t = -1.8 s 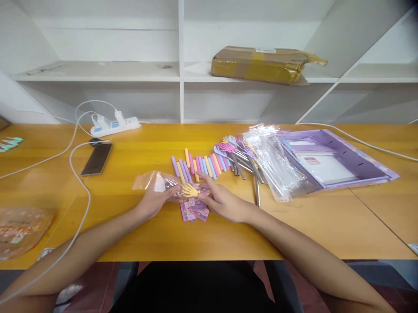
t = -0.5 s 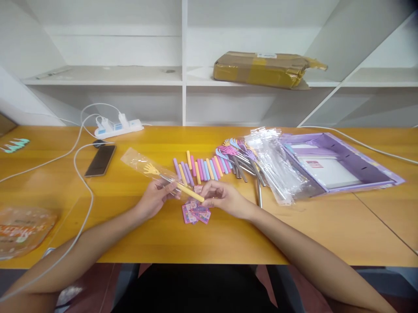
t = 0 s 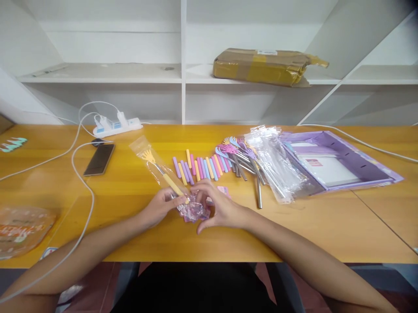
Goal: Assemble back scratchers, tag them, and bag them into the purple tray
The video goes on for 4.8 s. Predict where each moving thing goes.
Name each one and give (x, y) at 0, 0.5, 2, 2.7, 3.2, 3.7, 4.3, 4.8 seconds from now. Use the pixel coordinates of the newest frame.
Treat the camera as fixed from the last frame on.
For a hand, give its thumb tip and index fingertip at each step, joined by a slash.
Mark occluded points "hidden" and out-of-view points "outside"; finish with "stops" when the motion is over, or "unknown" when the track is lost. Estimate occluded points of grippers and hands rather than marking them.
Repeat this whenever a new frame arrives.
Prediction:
yellow back scratcher: (167, 177) (171, 178) (193, 225) (179, 241) (181, 241) (183, 241) stops
clear plastic sleeve: (163, 174) (166, 173) (193, 229) (180, 241) (181, 239) (183, 240) (186, 239) (187, 239)
pink paper tag: hidden hidden hidden (207, 197) (205, 187) (208, 183) (202, 179) (196, 179)
left hand: (188, 198)/(190, 199) (192, 209)/(194, 208) (191, 242)/(197, 236) (177, 181)/(176, 188) (181, 179)/(179, 186) (188, 183)/(186, 190) (192, 190)/(196, 186) (193, 190)/(198, 188)
right hand: (196, 229)/(190, 196) (195, 207)/(194, 206) (194, 208)/(195, 209) (205, 204)/(209, 194) (205, 189)/(208, 188) (208, 185)/(215, 194) (203, 181)/(201, 177) (204, 182)/(196, 174)

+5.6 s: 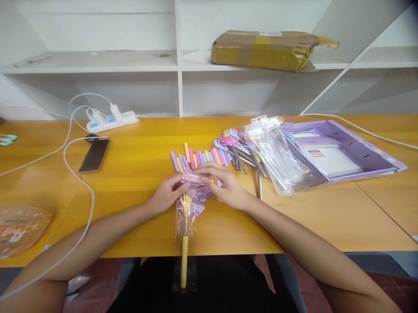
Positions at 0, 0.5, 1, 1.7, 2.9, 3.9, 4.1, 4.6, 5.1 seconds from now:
yellow back scratcher: (185, 236) (187, 235) (187, 236) (186, 238) (184, 238) (299, 143) (300, 137) (305, 145) (305, 145)
clear plastic sleeve: (185, 234) (187, 233) (187, 234) (186, 237) (184, 234) (297, 141) (299, 134) (304, 143) (304, 143)
pink paper tag: (191, 178) (192, 177) (190, 181) (187, 185) (184, 183) (290, 123) stops
purple handle grip: (174, 161) (174, 161) (174, 161) (174, 161) (174, 161) (174, 161) (174, 161) (172, 160) (164, 164)
telescopic rod with purple claw: hidden hidden hidden hidden hidden hidden hidden (248, 152) (237, 156)
left hand: (190, 184)/(195, 176) (189, 186)/(194, 172) (189, 188)/(191, 178) (187, 186)/(189, 185) (186, 200)/(188, 186) (172, 173)/(172, 172) (173, 173)/(176, 172) (175, 176)/(180, 170) (160, 171)/(162, 162)
right hand: (203, 179)/(192, 175) (204, 181)/(192, 170) (202, 183)/(192, 171) (205, 194)/(190, 193) (202, 199)/(204, 202) (309, 149)/(309, 150) (310, 138)/(305, 143) (252, 151)/(256, 152) unknown

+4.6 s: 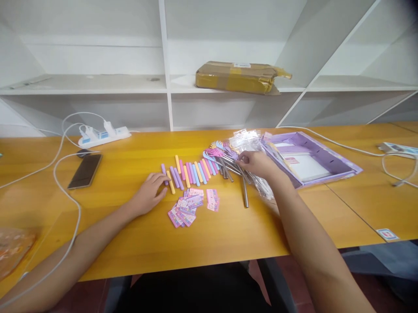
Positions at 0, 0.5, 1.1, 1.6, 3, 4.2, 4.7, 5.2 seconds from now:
purple handle grip: (164, 172) (156, 177) (170, 187) (167, 186) (175, 193) (177, 194) (172, 199) (151, 198)
telescopic rod with purple claw: (234, 163) (224, 167) (208, 174) (202, 170) (200, 181) (198, 185) (188, 189) (200, 189)
left hand: (167, 188)/(172, 182) (153, 184)/(155, 175) (168, 190)/(172, 188) (167, 189)/(172, 186) (169, 197)/(178, 197) (176, 198)/(182, 195) (178, 203)/(175, 207) (148, 201)/(144, 204)

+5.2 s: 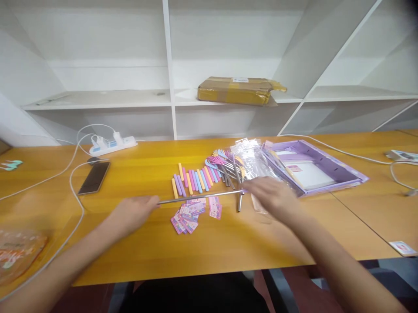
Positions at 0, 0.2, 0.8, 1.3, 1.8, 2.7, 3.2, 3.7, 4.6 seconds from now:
purple handle grip: (155, 203) (128, 208) (136, 213) (157, 204) (179, 204) (149, 187) (133, 188) (126, 195) (169, 196)
telescopic rod with purple claw: (202, 196) (221, 200) (234, 203) (221, 189) (203, 200) (233, 185) (248, 190) (230, 186) (193, 193)
left hand: (153, 206)/(149, 210) (128, 207)/(121, 213) (136, 216)/(134, 218) (152, 210)/(160, 205) (178, 209)/(179, 208) (143, 185)/(143, 191) (127, 180)/(124, 191) (123, 192)/(118, 200) (159, 198)/(159, 202)
right hand: (258, 191)/(245, 189) (325, 189)/(308, 184) (337, 199)/(334, 204) (279, 179)/(280, 180) (221, 198)/(225, 201) (289, 187)/(284, 185) (362, 195)/(358, 193) unknown

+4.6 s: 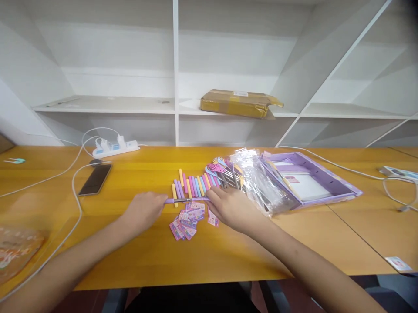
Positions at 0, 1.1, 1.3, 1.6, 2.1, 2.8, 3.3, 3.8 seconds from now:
purple handle grip: (168, 201) hidden hidden (135, 203) (153, 196) (162, 200) (171, 197) (170, 220)
telescopic rod with purple claw: (193, 199) (208, 195) (216, 197) (226, 201) (227, 186) (181, 186) (185, 180) (187, 216)
clear plastic sleeve: hidden hidden hidden hidden hidden (253, 181) (258, 161) (185, 202)
right hand: (208, 199)/(214, 201) (299, 198)/(292, 192) (308, 200)/(308, 198) (319, 204)/(320, 210) unknown

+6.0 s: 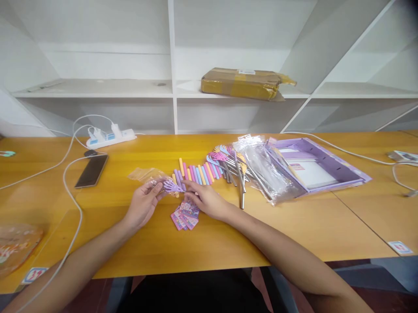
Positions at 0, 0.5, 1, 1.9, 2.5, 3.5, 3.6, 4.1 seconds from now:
purple handle grip: (195, 196) (185, 191) (176, 197) (165, 192) (169, 189) (181, 232) (183, 244) (183, 280)
telescopic rod with purple claw: (176, 189) (161, 178) (147, 180) (147, 171) (156, 168) (189, 192) (186, 200) (176, 229)
clear plastic sleeve: (149, 177) (139, 172) (131, 171) (151, 175) (159, 175) (187, 204) (185, 214) (178, 250)
left hand: (160, 181)/(162, 178) (150, 175)/(151, 175) (170, 192)/(173, 191) (173, 197)/(175, 198) (176, 199)/(179, 189) (180, 235)/(187, 230) (181, 228)/(186, 228) (173, 194)/(171, 194)
right hand: (188, 193)/(179, 183) (187, 196)/(186, 198) (181, 203)/(181, 206) (178, 217)/(176, 203) (179, 206)/(178, 206) (189, 189)/(188, 190) (183, 198)/(186, 198) (185, 211)/(191, 210)

